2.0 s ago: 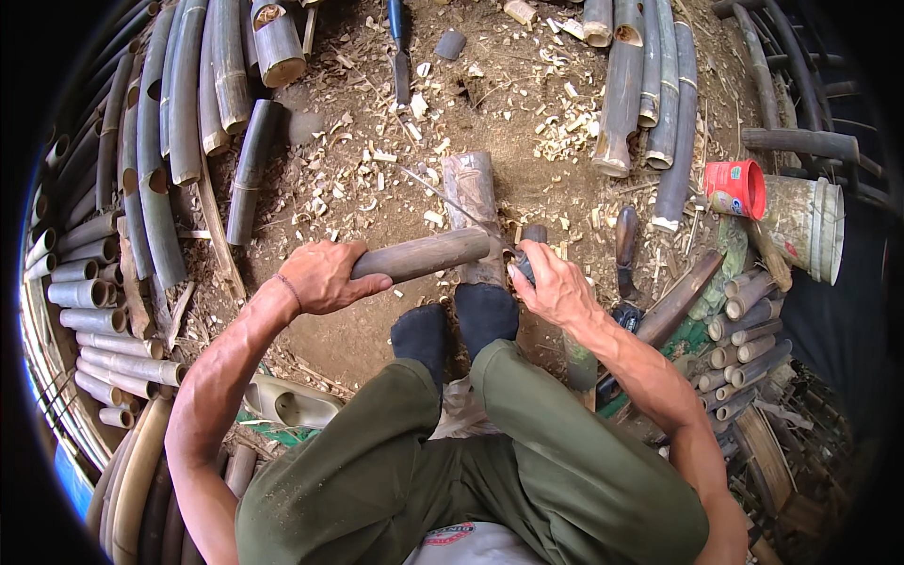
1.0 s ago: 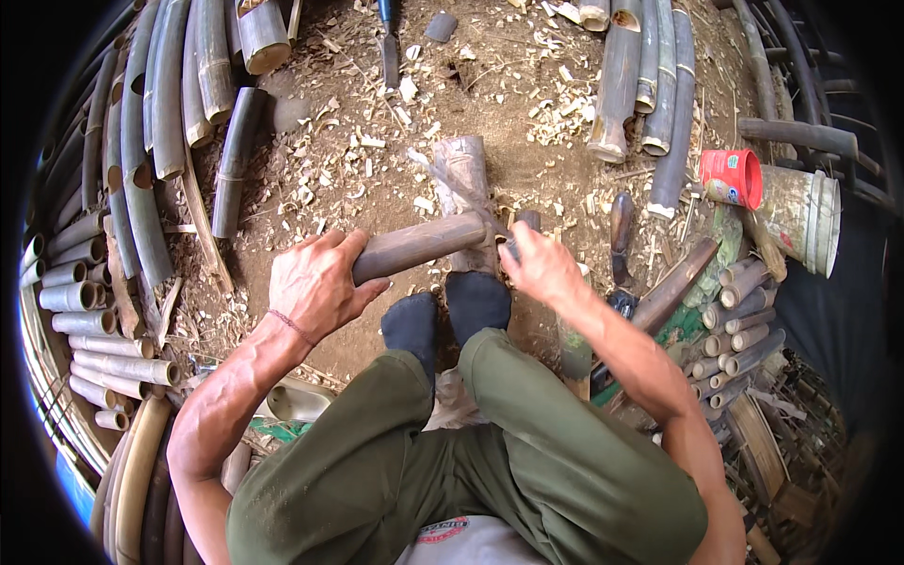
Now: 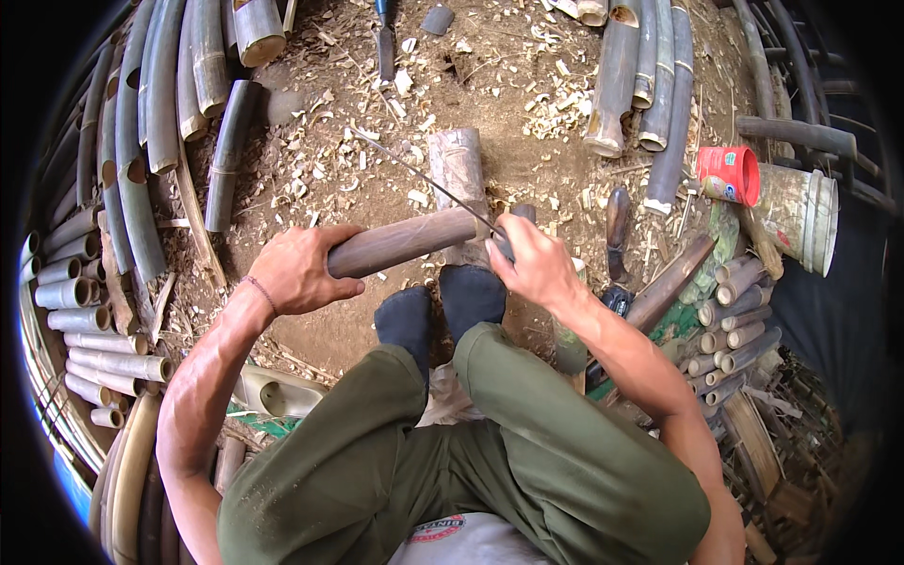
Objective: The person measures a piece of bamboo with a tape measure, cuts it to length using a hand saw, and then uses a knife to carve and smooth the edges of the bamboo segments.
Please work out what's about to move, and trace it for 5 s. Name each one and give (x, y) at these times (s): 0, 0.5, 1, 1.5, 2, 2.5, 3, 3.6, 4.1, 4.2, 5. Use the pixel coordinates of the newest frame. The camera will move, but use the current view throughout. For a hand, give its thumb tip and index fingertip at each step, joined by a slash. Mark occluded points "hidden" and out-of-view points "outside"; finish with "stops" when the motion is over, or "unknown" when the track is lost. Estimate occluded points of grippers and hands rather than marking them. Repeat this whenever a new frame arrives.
long machete with dark handle: (441, 191) (455, 182) (454, 126) (432, 147) (441, 175) (458, 191) (454, 187) (484, 133) (446, 158) (463, 188) (518, 152)
smooth brown bamboo segment: (397, 244) (398, 244) (403, 240) (399, 244) (402, 243) (410, 250) (408, 244) (408, 243) (410, 245) (410, 243) (451, 218)
left hand: (354, 290)/(353, 235) (349, 281)/(355, 222) (345, 279)/(366, 223) (357, 291)/(349, 238) (353, 289)/(356, 230) (359, 287)/(366, 222) (356, 292)/(361, 233) (348, 287)/(365, 224) (362, 295)/(358, 241) (363, 293)/(360, 239) (441, 246)/(440, 181)
right hand: (491, 247)/(504, 226) (493, 235)/(505, 216) (490, 242)/(504, 214) (492, 245)/(505, 221) (490, 248)/(507, 227) (499, 244)/(513, 231) (495, 243)/(510, 224) (494, 241)/(511, 216) (496, 246)/(510, 219) (497, 239)/(510, 220) (525, 232)/(534, 226)

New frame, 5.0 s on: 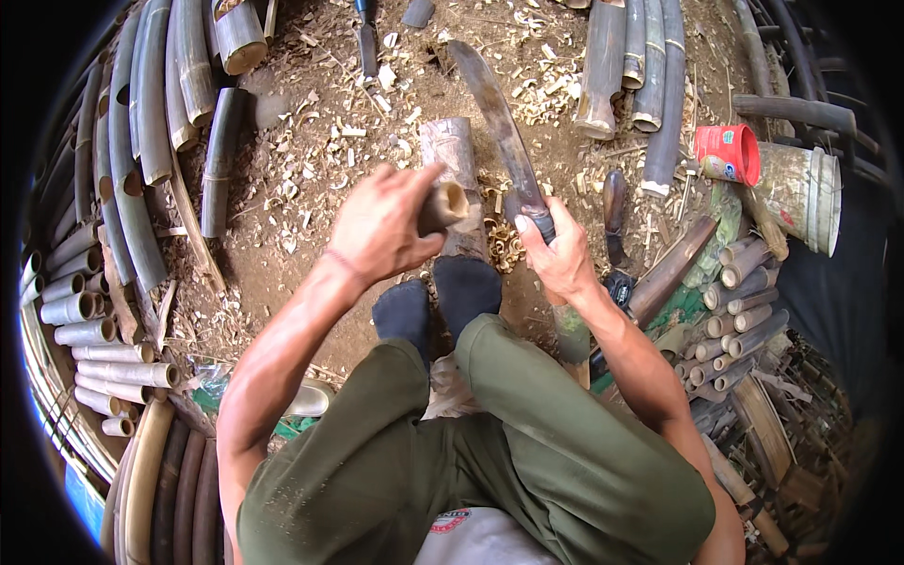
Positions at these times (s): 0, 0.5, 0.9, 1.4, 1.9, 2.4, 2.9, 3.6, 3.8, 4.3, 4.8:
long machete with dark handle: (506, 138) (490, 151) (412, 138) (438, 182) (452, 181) (441, 166) (477, 122) (453, 173) (440, 123) (455, 175) (458, 176)
smooth brown bamboo segment: (439, 209) (386, 239) (390, 233) (398, 235) stops
left hand: (431, 238)/(426, 172) (328, 297)/(331, 240) (356, 274)/(337, 236) (353, 281)/(343, 230) (354, 279)/(346, 223) (361, 275)/(343, 233) (350, 283)/(348, 226) (351, 288)/(339, 242) (343, 288)/(340, 232) (346, 287)/(348, 226) (354, 289)/(348, 233)
right hand: (517, 220)/(527, 213) (516, 235)/(530, 215) (485, 236)/(500, 203) (489, 239)/(504, 215) (492, 230)/(505, 211) (489, 234)/(500, 216) (488, 235)/(503, 205) (498, 230)/(513, 223) (485, 238)/(498, 208) (494, 233)/(512, 220) (492, 235)/(508, 221)

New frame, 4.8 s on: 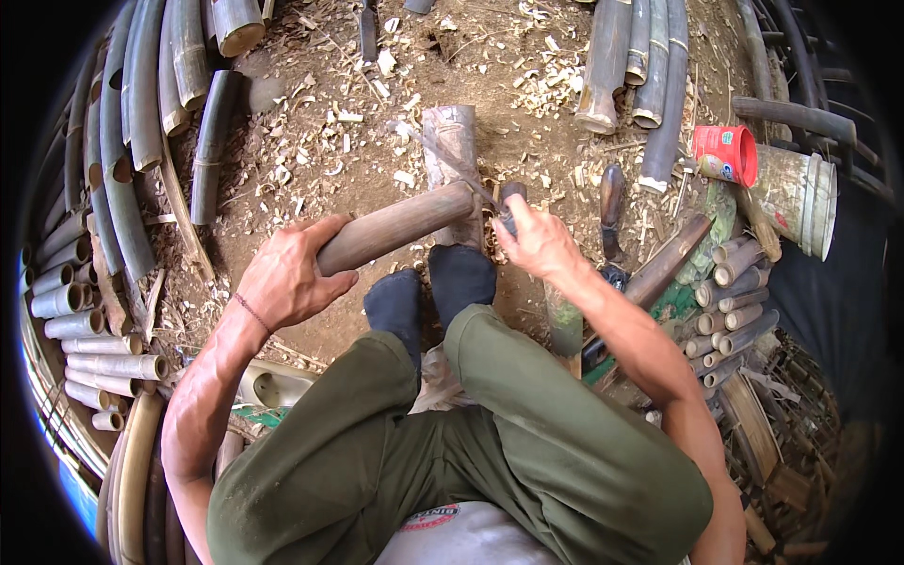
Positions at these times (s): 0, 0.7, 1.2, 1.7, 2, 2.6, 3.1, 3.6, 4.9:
long machete with dark handle: (456, 167) (459, 174) (447, 146) (530, 125) (514, 146) (451, 172) (429, 147) (437, 131) (456, 108)
smooth brown bamboo segment: (394, 227) (401, 228) (399, 226) (314, 112) (318, 22) stops
dark bamboo segment with node: (210, 147) (210, 147) (210, 147) (210, 147) (216, 142) (395, 222) stops
left hand: (349, 280)/(343, 223) (340, 282)/(354, 220) (347, 284)/(361, 226) (302, 178)/(267, 151) (222, 195)/(196, 187) (371, 254)/(337, 232) (372, 247)/(327, 230) (373, 255)/(327, 232) (342, 267)/(344, 210)
right hand: (490, 227)/(506, 214) (492, 221)/(505, 205) (492, 221)/(506, 206) (524, 208)/(528, 206) (516, 221)/(517, 218) (501, 237)/(513, 211) (489, 227)/(502, 204) stops

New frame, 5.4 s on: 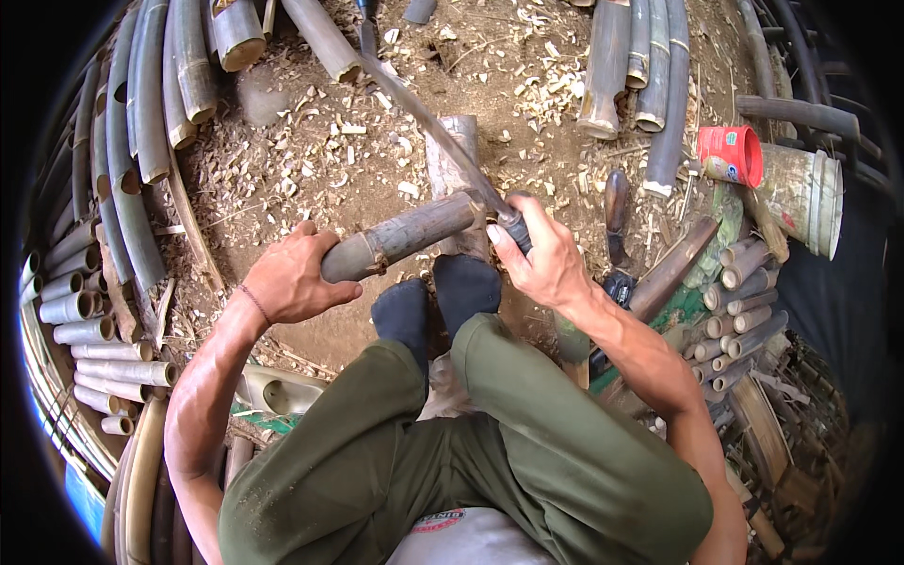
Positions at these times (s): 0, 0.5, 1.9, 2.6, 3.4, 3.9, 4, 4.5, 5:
long machete with dark handle: (449, 144) (465, 120) (466, 181) (458, 170) (515, 164) (359, 257) (369, 255) (367, 277) (342, 287)
dark bamboo segment with node: (398, 237) (402, 238) (405, 239) (408, 247) (406, 289) (391, 277) (393, 280) (387, 281) (388, 271)
left hand: (354, 289)/(330, 254) (355, 290)/(339, 253) (344, 287)/(352, 230) (353, 304)/(355, 241) (368, 286)/(420, 303) (356, 271)/(408, 288) (360, 272)/(409, 288) (353, 274)/(399, 286) (351, 277)/(400, 293)
right hand: (495, 234)/(510, 209) (492, 234)/(508, 209) (506, 242)/(522, 231) (508, 240)/(521, 222) (526, 257)/(538, 234) (446, 308)/(454, 279) (443, 302)/(452, 276) (425, 324)/(435, 290) (424, 312)/(436, 290)

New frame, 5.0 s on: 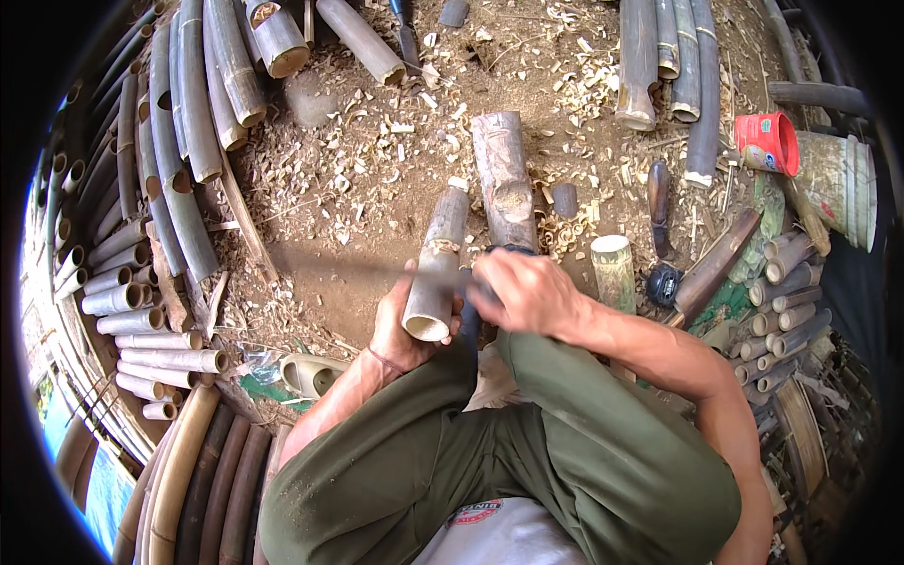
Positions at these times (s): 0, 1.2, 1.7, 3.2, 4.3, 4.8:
long machete with dark handle: (395, 274) (387, 262) (383, 265) (406, 256) (557, 167) (512, 172)
dark bamboo segment with node: (439, 260) (436, 260) (431, 260) (444, 269) (434, 214) (448, 221)
left hand: (405, 268)/(451, 283) (399, 268)/(448, 280) (393, 266)/(446, 276) (411, 263)/(457, 277) (438, 220)/(439, 232) (403, 258)/(394, 218)
right hand: (474, 298)/(485, 276) (479, 290)/(490, 267) (466, 293)/(476, 268) (479, 288)/(485, 264) (573, 247)/(581, 239) (564, 249)/(574, 222)

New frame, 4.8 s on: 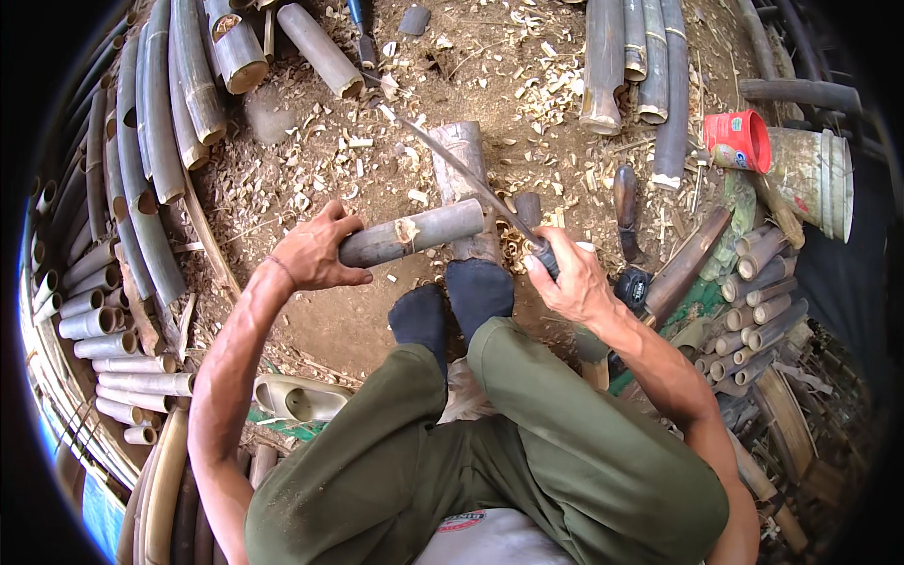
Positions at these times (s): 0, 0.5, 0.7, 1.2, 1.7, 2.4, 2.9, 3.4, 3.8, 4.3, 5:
long machete with dark handle: (473, 182) (468, 185) (421, 148) (465, 183) (466, 190) (448, 156) (472, 184) (447, 182) (458, 180) (449, 154) (428, 138)
left hand: (365, 275)/(355, 233) (377, 262)/(347, 244) (371, 266)/(341, 244) (366, 276)/(352, 227) (374, 288)/(354, 240) (358, 286)/(353, 229) (354, 286)/(353, 227) (363, 285)/(350, 242) (361, 283)/(352, 237) (358, 292)/(356, 235) (369, 297)/(353, 245)
right hand: (529, 259)/(539, 231) (509, 237)/(524, 220) (498, 251)/(512, 219) (509, 241)/(524, 225) (513, 246)/(527, 233) (503, 245)/(518, 217) (514, 237)/(526, 223) (503, 237)/(515, 219) (506, 238)/(520, 219) (502, 235)/(516, 216) (501, 250)/(512, 218)

